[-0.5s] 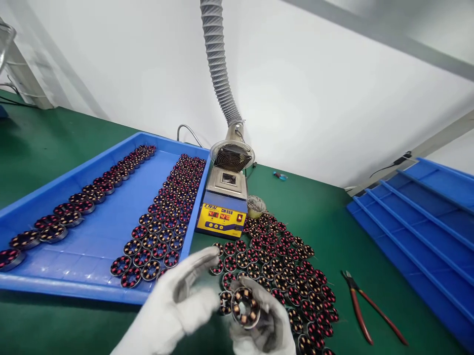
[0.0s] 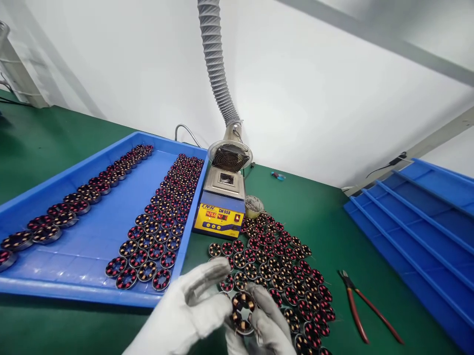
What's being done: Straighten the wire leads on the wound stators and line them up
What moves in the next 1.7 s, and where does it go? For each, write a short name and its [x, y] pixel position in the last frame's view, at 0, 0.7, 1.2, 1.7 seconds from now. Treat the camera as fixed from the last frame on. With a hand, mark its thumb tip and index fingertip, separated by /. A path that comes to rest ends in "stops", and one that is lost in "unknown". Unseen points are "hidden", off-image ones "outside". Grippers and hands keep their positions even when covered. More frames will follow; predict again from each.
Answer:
copper-wound stator: [244, 312] [233, 320] [232, 318] [230, 315]
left hand: [233, 291]/[227, 264] [233, 278]/[227, 265] [224, 262]/[226, 258] [235, 281]/[231, 285]

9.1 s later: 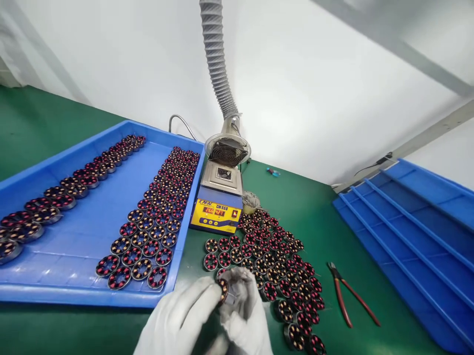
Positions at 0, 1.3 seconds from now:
copper-wound stator: [225, 293] [220, 303]
right hand: [229, 288]/[229, 283] [230, 303]/[210, 279]

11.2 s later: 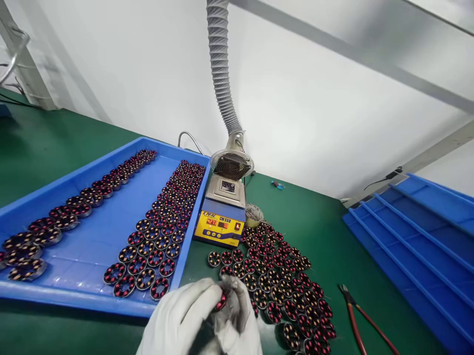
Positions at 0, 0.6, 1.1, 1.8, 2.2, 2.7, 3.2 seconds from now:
red-wound stator: [221, 300] [231, 327] [227, 319] [222, 309] [223, 310] [223, 312] [225, 315]
left hand: [210, 324]/[215, 293] [219, 330]/[223, 308] unknown
right hand: [226, 287]/[217, 283] [268, 312]/[253, 319] [254, 292]/[260, 303] [230, 312]/[215, 281] [233, 303]/[215, 280] [233, 305]/[213, 284] [237, 302]/[212, 293]

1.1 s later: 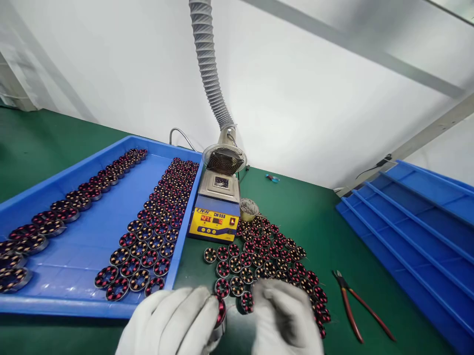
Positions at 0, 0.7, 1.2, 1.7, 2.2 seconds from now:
red-wound stator: [220, 314] [215, 305] [214, 306] [214, 308] [216, 311]
right hand: [246, 286]/[251, 296] [221, 307]/[208, 277] [224, 298]/[207, 277] [224, 300]/[205, 281] [229, 297]/[204, 290]

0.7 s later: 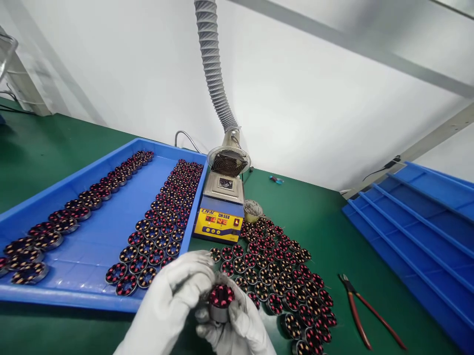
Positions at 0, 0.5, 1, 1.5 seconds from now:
left hand: [198, 272]/[211, 280] [223, 299]/[239, 298] [208, 280]/[216, 289] [204, 284]/[207, 290]
right hand: [227, 303]/[214, 275] [230, 295]/[213, 274] [230, 296]/[211, 279] [235, 294]/[210, 287]

